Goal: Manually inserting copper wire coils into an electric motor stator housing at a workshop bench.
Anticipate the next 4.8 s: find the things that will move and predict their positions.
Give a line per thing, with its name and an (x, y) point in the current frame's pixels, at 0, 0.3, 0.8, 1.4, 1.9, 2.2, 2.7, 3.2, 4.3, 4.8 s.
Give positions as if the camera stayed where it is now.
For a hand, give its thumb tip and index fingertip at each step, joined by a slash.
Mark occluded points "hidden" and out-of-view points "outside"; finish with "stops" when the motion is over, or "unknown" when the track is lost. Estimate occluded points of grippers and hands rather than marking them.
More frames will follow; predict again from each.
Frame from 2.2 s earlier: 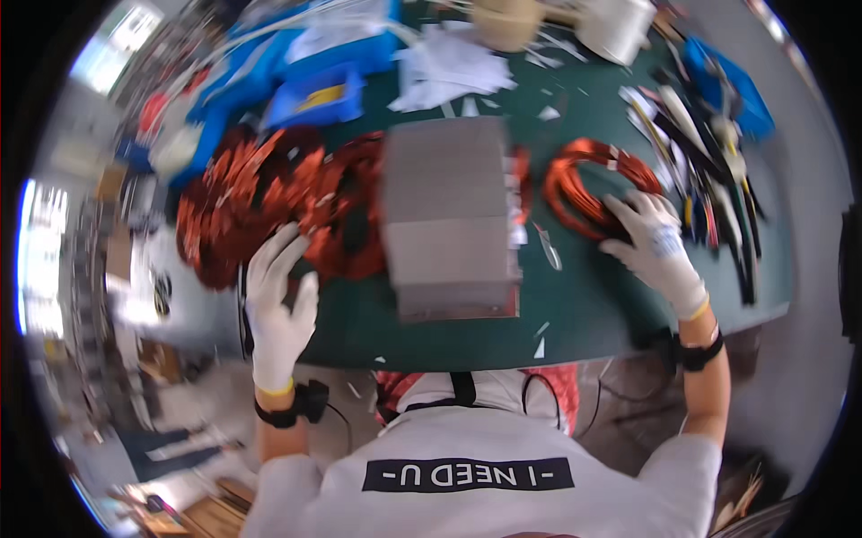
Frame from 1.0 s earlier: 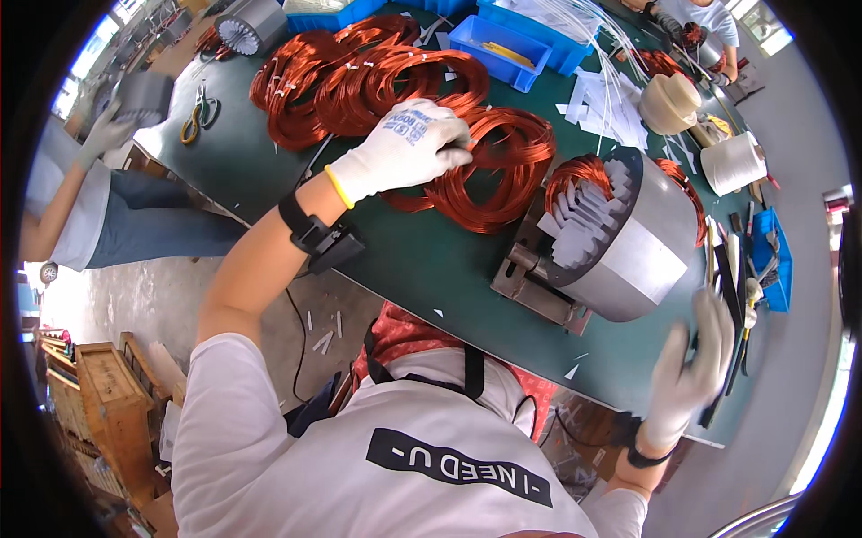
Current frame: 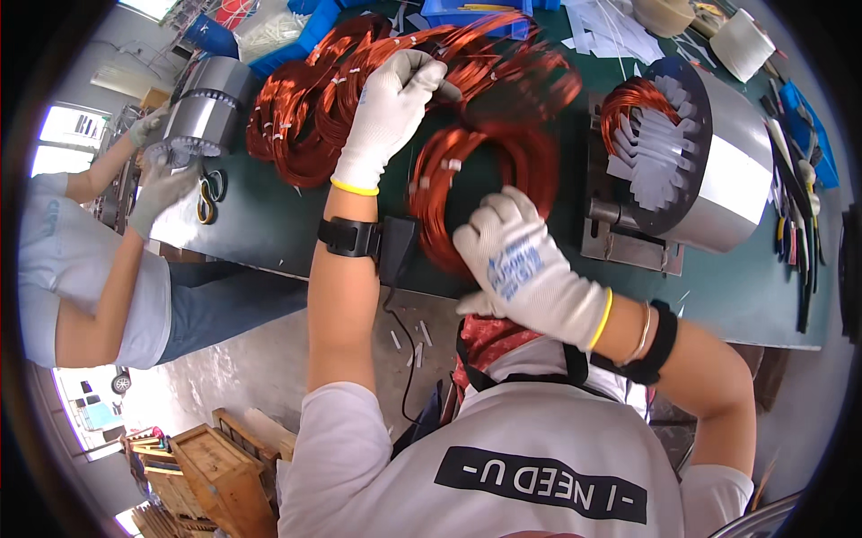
thick bundle of copper wire coils: (482, 195) (485, 279) (504, 283) (490, 260) (479, 195) (483, 196) (484, 224) (486, 252) (490, 224) (490, 224)
thin copper wire coil: (515, 87) (519, 100) (520, 122) (416, 50) (418, 67) (432, 81) (428, 81) (405, 77) (505, 157) (513, 158)
left hand: (442, 65)/(440, 74) (466, 87)/(464, 91) (489, 163)/(477, 143) (336, 26)/(369, 39) (361, 45)/(375, 47) (386, 64)/(391, 62) (367, 59)/(381, 68) (336, 61)/(352, 53) (490, 219)/(486, 186) (450, 163)/(436, 151)
right hand: (465, 291)/(473, 234) (500, 341)/(504, 331) (518, 378)/(528, 337) (493, 344)/(500, 313) (472, 267)/(480, 249) (485, 263)/(492, 253) (501, 296)/(510, 272) (486, 349)/(499, 296) (503, 193)/(486, 186) (529, 171)/(502, 174)

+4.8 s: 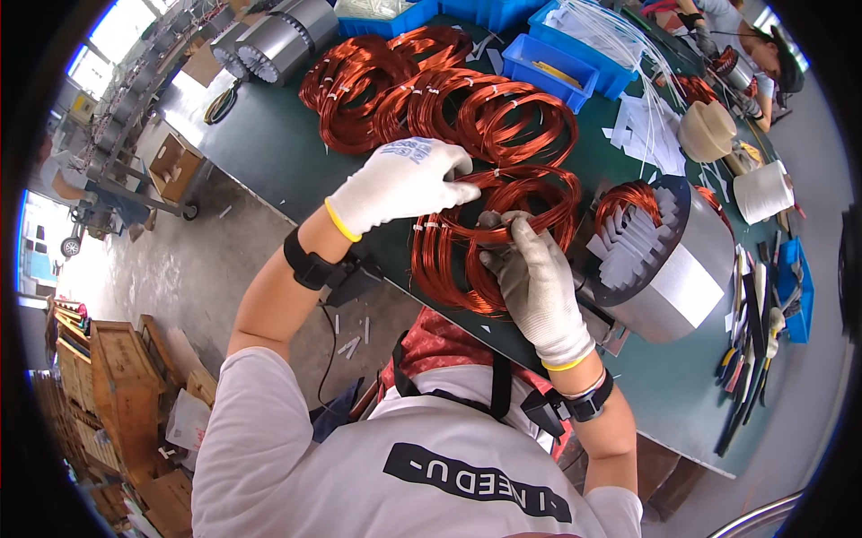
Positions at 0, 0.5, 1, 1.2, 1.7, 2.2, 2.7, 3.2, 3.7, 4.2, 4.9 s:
thin copper wire coil: (519, 204) (524, 209) (526, 217) (529, 218) (555, 261) (586, 327) (581, 308) (555, 287) (570, 267) (560, 260) (540, 213)
thin copper wire coil: (531, 129) (531, 129) (531, 129) (531, 129) (531, 129) (524, 124) (556, 155) (517, 195) (531, 202) (532, 195) (548, 138)
left hand: (466, 186)/(458, 171) (447, 129)/(454, 123) (483, 130)/(491, 133) (478, 132)/(483, 132) (462, 98)/(475, 99) (482, 104)/(501, 94) (575, 131)/(594, 125) (502, 143)/(519, 138) (440, 116)/(442, 109) (474, 202)/(480, 168) (447, 148)/(445, 108)
right hand: (527, 220)/(504, 213) (540, 222)/(520, 211) (525, 233)/(512, 224) (534, 237)/(517, 225) (491, 349)/(482, 327) (557, 420)/(544, 396) (561, 394)/(548, 381) (554, 352)/(533, 340) (573, 318)/(548, 283) (569, 312)/(545, 280) (516, 257)/(553, 210)

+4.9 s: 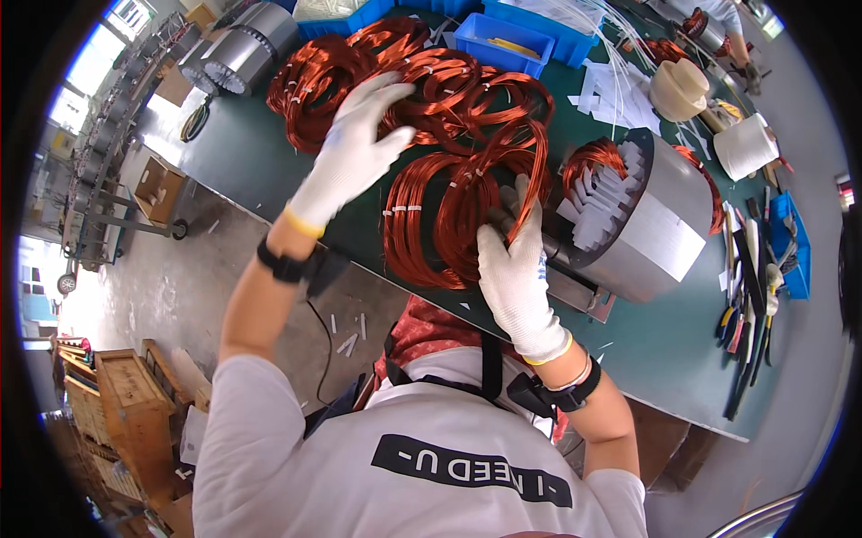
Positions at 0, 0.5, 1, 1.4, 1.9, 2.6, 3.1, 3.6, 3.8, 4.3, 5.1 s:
thick bundle of copper wire coils: (447, 222) (456, 240) (409, 262) (387, 315) (658, 424) (689, 268) (688, 278) stops
thin copper wire coil: (509, 186) (491, 202) (441, 227) hidden hidden hidden hidden (709, 283) (717, 287) (715, 283) (683, 379)
left hand: (409, 133)/(404, 95) (421, 209)/(436, 207) (356, 226)/(392, 230) (406, 412)/(427, 376) (632, 450)/(662, 391) (597, 367)/(619, 350) (598, 379)/(622, 366) (589, 379)/(613, 366) (589, 378)/(614, 366) (586, 377)/(607, 365) (680, 396)/(685, 340)
right hand: (490, 232)/(523, 181) (483, 255)/(468, 209) (470, 276)/(466, 226) (485, 418)/(578, 248) (686, 418)/(705, 368) (714, 279)/(717, 269) (729, 295)/(731, 282) (743, 299)/(735, 290) (753, 301)/(744, 310) (754, 282)/(746, 289) (738, 385)/(722, 361)

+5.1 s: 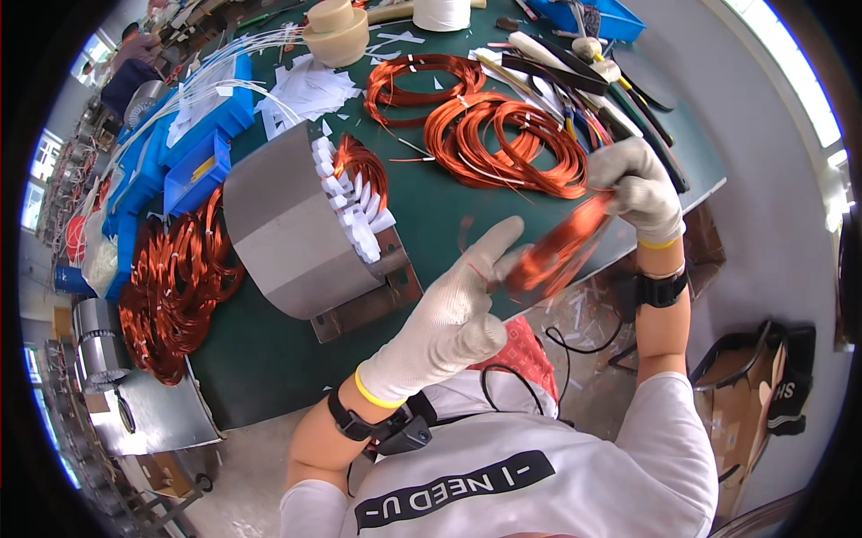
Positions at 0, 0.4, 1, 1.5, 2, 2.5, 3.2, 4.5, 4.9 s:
thin copper wire coil: (559, 249) (529, 245) (538, 268) (546, 272) (532, 252) (542, 265) (553, 256) (540, 152) hidden
left hand: (501, 327)/(508, 225) (504, 299)/(514, 277) (461, 329)/(490, 312) (477, 329)/(511, 313) (490, 340)/(497, 309) (490, 356)/(493, 344) (455, 252)/(499, 234) (510, 276)/(499, 234) (503, 288)/(510, 264)
right hand: (624, 189)/(587, 183) (560, 198)/(569, 152) (584, 231)/(583, 194) (597, 230)/(586, 197) (581, 273)/(533, 268) (624, 234)/(598, 232) (636, 208)/(596, 191) (577, 140)/(570, 134) (544, 132)/(547, 115)

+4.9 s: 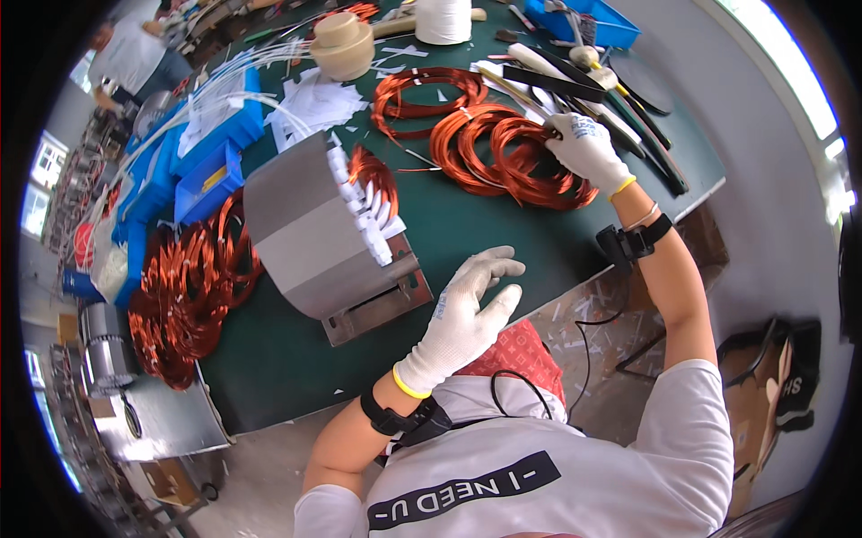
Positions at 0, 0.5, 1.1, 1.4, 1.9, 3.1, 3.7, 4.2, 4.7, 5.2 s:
thick bundle of copper wire coils: (509, 155) (496, 158) (571, 209) (547, 233) (583, 366) (471, 155) stops
thin copper wire coil: hidden hidden hidden hidden hidden (474, 128) (502, 280) (463, 263) (467, 224) (452, 240)
left hand: (510, 291)/(516, 268) (510, 288)/(518, 274) (596, 339)/(584, 244) (584, 305)/(576, 272) (607, 454)/(612, 446) (500, 330)/(506, 301) (420, 299)/(455, 345) (356, 329)/(396, 379) (409, 301)/(440, 336) (333, 314)/(372, 362)
right hand: (546, 140)/(549, 124) (499, 129)/(493, 106) (600, 199)/(591, 180) (613, 226)/(581, 218) (616, 351)/(577, 302) (491, 94)/(488, 86) (529, 212)/(516, 189) (552, 229)/(529, 241) (585, 221)/(558, 232) (682, 227)/(659, 214)

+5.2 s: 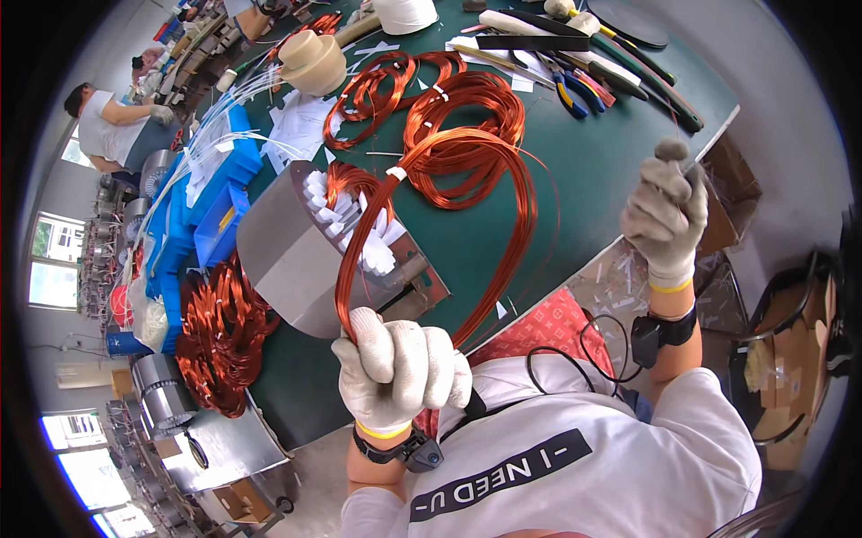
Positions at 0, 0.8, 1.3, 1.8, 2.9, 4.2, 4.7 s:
thin copper wire coil: (438, 239) (460, 225) (469, 245) (446, 246) (442, 263) (466, 261) (470, 261)
left hand: (333, 335)/(380, 373) (380, 317)/(447, 321) (349, 315)/(409, 351) (323, 328)/(371, 372) (328, 334)/(388, 378) (446, 346)/(425, 356) (436, 350)/(433, 344)
right hand: (696, 172)/(667, 161) (556, 382)/(518, 385) (535, 342)/(515, 346) (543, 316)/(528, 294) (704, 137)/(700, 104) (484, 346)/(465, 329) (483, 342)/(475, 327)

